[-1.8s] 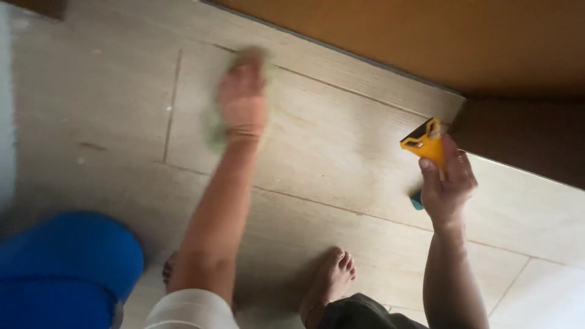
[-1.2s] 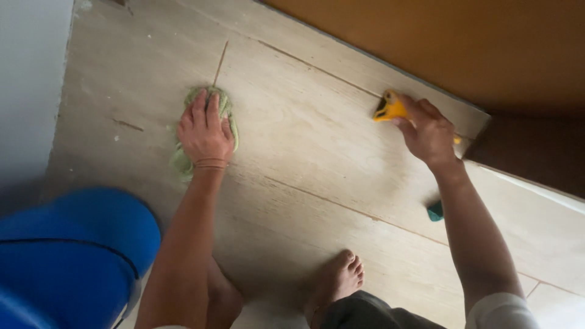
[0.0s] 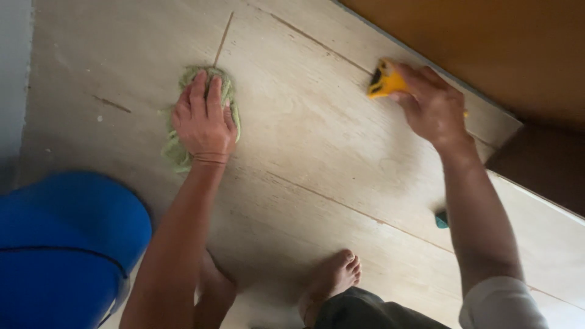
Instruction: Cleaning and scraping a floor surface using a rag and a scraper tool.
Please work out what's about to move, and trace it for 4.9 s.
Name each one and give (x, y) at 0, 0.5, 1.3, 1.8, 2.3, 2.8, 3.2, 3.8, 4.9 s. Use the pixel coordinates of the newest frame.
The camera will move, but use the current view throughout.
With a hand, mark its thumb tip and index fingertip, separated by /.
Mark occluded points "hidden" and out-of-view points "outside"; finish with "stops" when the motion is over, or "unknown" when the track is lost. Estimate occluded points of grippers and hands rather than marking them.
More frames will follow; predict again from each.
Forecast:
light green rag: (201, 116) (200, 116) (202, 118) (202, 118) (199, 117) (200, 120) (200, 119) (342, 133) (193, 134)
yellow scraper: (397, 85) (378, 71) (376, 75) (368, 71) (352, 67) (355, 72) (345, 65) (471, 116) (365, 49)
left hand: (225, 107)/(215, 77) (226, 104)/(215, 78) (228, 107)/(217, 80) (226, 105)/(217, 81) (227, 108)/(216, 83) (228, 108)/(216, 83) (224, 108)/(217, 82) (396, 131)/(411, 106) (207, 113)/(182, 92)
right hand: (391, 95)/(399, 64) (371, 82)/(382, 50) (369, 85)/(378, 58) (364, 83)/(366, 48) (351, 80)/(357, 51) (353, 83)/(358, 52) (343, 78)/(350, 45) (472, 126)/(482, 108) (358, 62)/(368, 24)

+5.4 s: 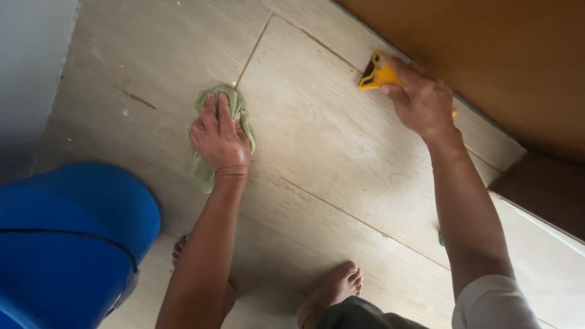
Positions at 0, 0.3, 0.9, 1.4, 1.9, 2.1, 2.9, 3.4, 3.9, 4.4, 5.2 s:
light green rag: (220, 133) (225, 134) (290, 128) (320, 69) (350, 114) (319, 76) (245, 79) (243, 77) (244, 80) (246, 80) (314, 81)
yellow scraper: (387, 77) (389, 74) (449, 152) (482, 175) (478, 168) (456, 151) (395, 63) (394, 61) (400, 65) (390, 58) (479, 188)
left hand: (236, 115)/(221, 95) (238, 119)/(225, 95) (331, 126)/(326, 101) (357, 50)/(364, 24) (389, 126)/(412, 105) (360, 62)/(371, 34) (273, 67)/(267, 34) (272, 64)/(267, 31) (272, 66)/(266, 31) (274, 65)/(269, 33) (353, 60)/(360, 35)
right hand: (380, 87)/(390, 57) (381, 83)/(391, 53) (441, 163)/(458, 144) (476, 185)/(495, 170) (472, 178)/(494, 160) (445, 159)/(468, 134) (385, 75)/(400, 45) (384, 74)/(399, 44) (389, 76)/(401, 44) (379, 74)/(396, 44) (468, 196)/(494, 178)

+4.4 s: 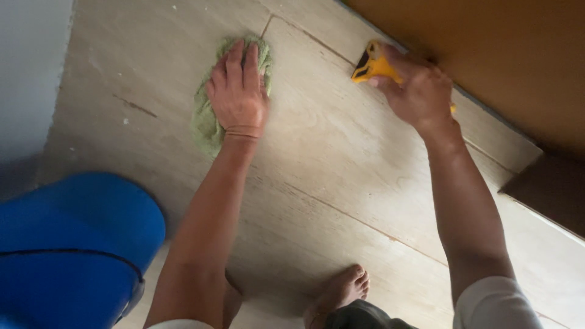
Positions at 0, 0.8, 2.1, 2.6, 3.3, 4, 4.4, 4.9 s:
light green rag: (231, 93) (302, 91) (223, 153) (222, 152) (223, 152) (333, 163) (318, 127) (224, 132)
yellow scraper: (380, 67) (473, 201) (422, 138) (424, 135) (416, 132) (473, 182) (464, 193) (400, 143)
left hand: (260, 76)/(253, 45) (342, 68)/(349, 43) (247, 133)/(238, 115) (247, 130)/(238, 114) (249, 134)/(240, 114) (374, 171)/(387, 157) (355, 117)/(370, 93) (245, 111)/(236, 90)
right hand: (370, 83)/(386, 52) (461, 209)/(488, 191) (415, 149)/(431, 123) (418, 142)/(432, 118) (408, 142)/(423, 116) (468, 190)/(485, 173) (459, 201)/(475, 187) (391, 151)/(404, 126)

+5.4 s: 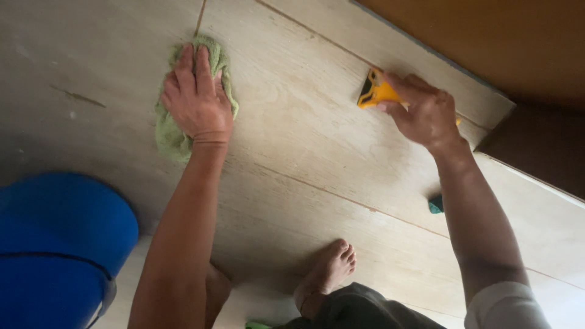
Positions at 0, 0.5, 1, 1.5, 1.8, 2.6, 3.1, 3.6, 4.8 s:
light green rag: (195, 97) (194, 96) (195, 95) (195, 96) (196, 97) (308, 125) (279, 78) (186, 117) (184, 116)
yellow scraper: (386, 94) (389, 93) (372, 80) (383, 98) (382, 94) (453, 129) (466, 140) (368, 111) (343, 89)
left hand: (219, 75)/(200, 47) (220, 73)/(202, 44) (218, 72)/(204, 44) (220, 74)/(205, 45) (219, 74)/(206, 45) (347, 128)/(357, 103) (314, 65)/(335, 31) (213, 93)/(192, 66) (216, 95)/(195, 69)
right hand: (379, 105)/(388, 74) (382, 103)/(392, 74) (365, 91)/(372, 57) (374, 107)/(382, 77) (374, 103)/(383, 69) (448, 135)/(457, 117) (460, 149)/(476, 132) (361, 122)/(371, 89) (337, 101)/(345, 68)

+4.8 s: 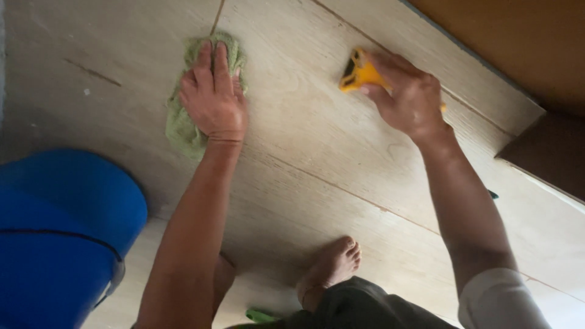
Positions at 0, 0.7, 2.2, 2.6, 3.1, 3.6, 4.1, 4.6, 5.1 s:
light green rag: (204, 94) (205, 99) (205, 100) (207, 102) (205, 101) (205, 99) (205, 102) (252, 115) (344, 70)
yellow scraper: (369, 76) (364, 62) (360, 46) (357, 59) (362, 63) (346, 52) (364, 64) (444, 110) (527, 172)
left hand: (236, 75)/(219, 46) (237, 76)/(222, 50) (238, 82)/(223, 51) (238, 81)/(226, 51) (236, 80)/(222, 50) (237, 82)/(225, 53) (237, 82)/(224, 52) (288, 99)/(285, 73) (387, 65)/(410, 35)
right hand: (361, 88)/(374, 54) (356, 75)/(367, 40) (357, 59)/(368, 22) (354, 67)/(363, 37) (360, 74)/(366, 43) (348, 66)/(353, 36) (363, 75)/(369, 43) (442, 120)/(454, 98) (529, 185)/(543, 165)

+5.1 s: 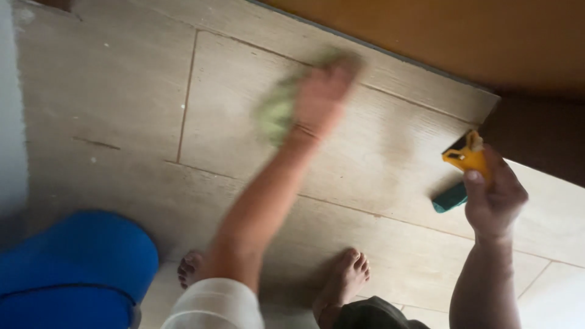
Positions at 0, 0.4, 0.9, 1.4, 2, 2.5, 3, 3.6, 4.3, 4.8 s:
light green rag: (300, 99) (178, 97) (373, 126) (196, 108) (189, 109) (190, 112) stops
yellow scraper: (471, 158) (479, 158) (488, 174) (403, 117) (396, 106) (397, 105) (399, 107) (384, 100) (369, 95) (379, 113)
left hand: (335, 88)/(346, 62) (186, 64)/(168, 43) (416, 128)/(439, 107) (222, 80)/(201, 56) (214, 82)/(193, 57) stops
right hand: (473, 170)/(484, 150) (478, 168)/(491, 152) (484, 185)/(503, 166) (399, 127)/(411, 96) (388, 116)/(405, 90) (387, 117)/(403, 89) (389, 118)/(403, 88) (372, 112)/(385, 80) (360, 107)/(372, 75) (368, 124)/(378, 93)

